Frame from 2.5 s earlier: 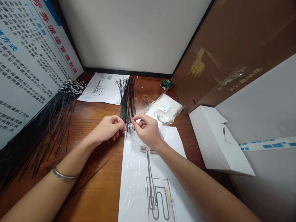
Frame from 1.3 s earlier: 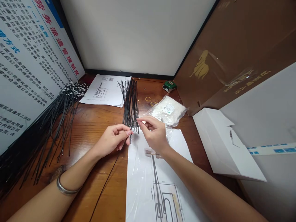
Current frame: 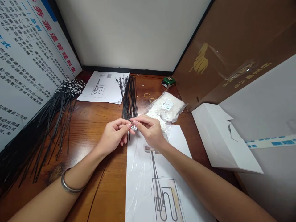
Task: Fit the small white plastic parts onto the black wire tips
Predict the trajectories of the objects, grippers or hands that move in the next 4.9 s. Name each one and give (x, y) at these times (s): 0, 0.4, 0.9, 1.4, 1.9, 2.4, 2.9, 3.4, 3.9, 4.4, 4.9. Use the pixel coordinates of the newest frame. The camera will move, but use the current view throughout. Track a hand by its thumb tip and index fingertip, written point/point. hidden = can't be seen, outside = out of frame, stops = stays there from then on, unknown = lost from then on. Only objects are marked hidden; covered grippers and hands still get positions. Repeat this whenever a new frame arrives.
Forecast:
thin black wire: (105, 168) (106, 170) (104, 169) (104, 170) (104, 170) (104, 171) (104, 171) (106, 172) (106, 172) (105, 173) (116, 174)

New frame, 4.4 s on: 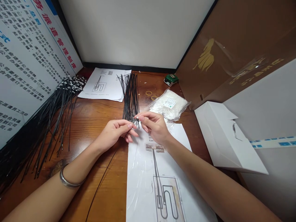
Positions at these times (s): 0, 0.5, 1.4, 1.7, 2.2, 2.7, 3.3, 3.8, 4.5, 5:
thin black wire: (106, 170) (116, 171) (107, 171) (110, 171) (114, 171) (110, 171) (108, 172) (102, 172) stops
small white plastic part: (136, 117) (135, 117) (133, 121) (133, 120) (132, 120) (134, 120) (134, 121) stops
right hand: (139, 117)/(137, 118) (137, 117)/(135, 119) (134, 120)/(132, 121) (134, 119)/(133, 120) (134, 119)/(133, 120) (135, 119)/(135, 121) (134, 120)/(135, 123) stops

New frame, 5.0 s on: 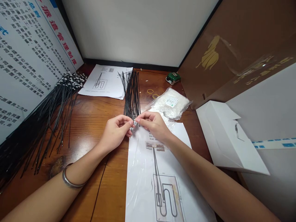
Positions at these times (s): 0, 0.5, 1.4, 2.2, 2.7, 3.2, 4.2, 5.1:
small white plastic part: (134, 121) (135, 122) (132, 115) hidden hidden hidden hidden hidden
thin black wire: hidden hidden hidden hidden (129, 114) (129, 120) (123, 154) (120, 163)
small white plastic part: hidden hidden hidden hidden hidden (171, 109) (117, 140) (118, 139)
left hand: (136, 121)/(134, 124) (137, 123)/(134, 125) (131, 118)/(131, 117) (121, 104)/(119, 106) (129, 106)/(126, 112) (129, 110)/(129, 114) (128, 120)/(127, 127) (129, 119)/(128, 126)
right hand: (135, 119)/(136, 122) (135, 121)/(137, 124) (146, 108)/(144, 112) (166, 111)/(162, 112) (165, 110)/(161, 111) (180, 112)/(174, 116) (122, 136)/(119, 141) (125, 138)/(119, 141)

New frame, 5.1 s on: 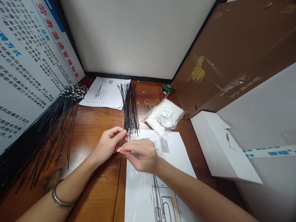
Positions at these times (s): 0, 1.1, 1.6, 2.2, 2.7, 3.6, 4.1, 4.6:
thin black wire: (119, 175) (115, 177) (114, 178) (113, 175) (115, 176) (118, 178) (114, 180) (110, 181)
small white plastic part: (118, 150) (128, 134) (133, 127) (130, 133) (129, 133) (129, 133) (132, 134) (132, 135)
left hand: (128, 130)/(127, 137) (131, 140)/(131, 146) (132, 138)/(132, 141) (129, 131)/(129, 132) (131, 133)/(128, 133) (131, 134)/(129, 137) (132, 136)/(132, 140) (132, 137)/(133, 145)
right hand: (124, 148)/(118, 152) (134, 135)/(128, 135) (136, 131)/(133, 130) (130, 134)/(131, 135) (128, 135)/(129, 135) (130, 132)/(130, 136) (134, 129)/(137, 138) (133, 133)/(139, 140)

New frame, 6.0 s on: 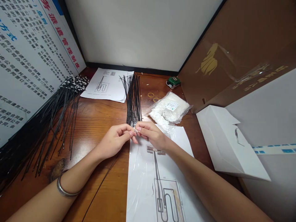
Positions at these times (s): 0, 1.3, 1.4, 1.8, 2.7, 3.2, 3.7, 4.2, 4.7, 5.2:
thin black wire: (107, 173) (98, 163) (98, 163) (99, 162) (99, 164) (98, 164) (97, 172) stops
left hand: (136, 131)/(138, 139) (135, 137)/(133, 141) (135, 137)/(132, 141) (134, 138)/(132, 141) (134, 137)/(133, 142) (134, 138)/(132, 141) (136, 132)/(134, 136) (136, 132)/(132, 134) stops
right hand: (136, 128)/(141, 136) (134, 133)/(141, 140) (134, 133)/(141, 141) (134, 133)/(141, 141) (134, 133)/(142, 140) (134, 133)/(140, 141) (135, 129)/(141, 138) (135, 129)/(142, 137) (133, 130)/(139, 138) (133, 131)/(139, 139)

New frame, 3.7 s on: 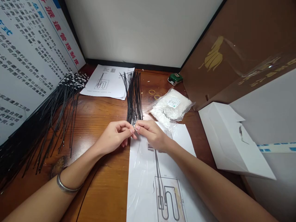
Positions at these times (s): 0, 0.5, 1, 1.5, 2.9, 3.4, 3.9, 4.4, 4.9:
thin black wire: (97, 170) (98, 170) (98, 170) (97, 171) (97, 171) (96, 172) (97, 172) (105, 170) (123, 172)
small white plastic part: (135, 128) (134, 128) (134, 128) (133, 128) (133, 127) (133, 128) (133, 128) (132, 122) (133, 124)
left hand: (136, 130)/(135, 134) (137, 129)/(133, 132) (137, 130)/(132, 133) (135, 130)/(132, 133) (136, 129)/(133, 131) (136, 130)/(133, 132) (137, 128)/(132, 131) (134, 122)/(132, 124) (135, 124)/(134, 127)
right hand: (136, 126)/(141, 136) (135, 126)/(142, 135) (134, 127)/(139, 136) (133, 128)/(139, 137) (134, 126)/(137, 135) (134, 127)/(138, 136) (134, 127)/(137, 136) (136, 124)/(131, 124) (137, 124)/(133, 124)

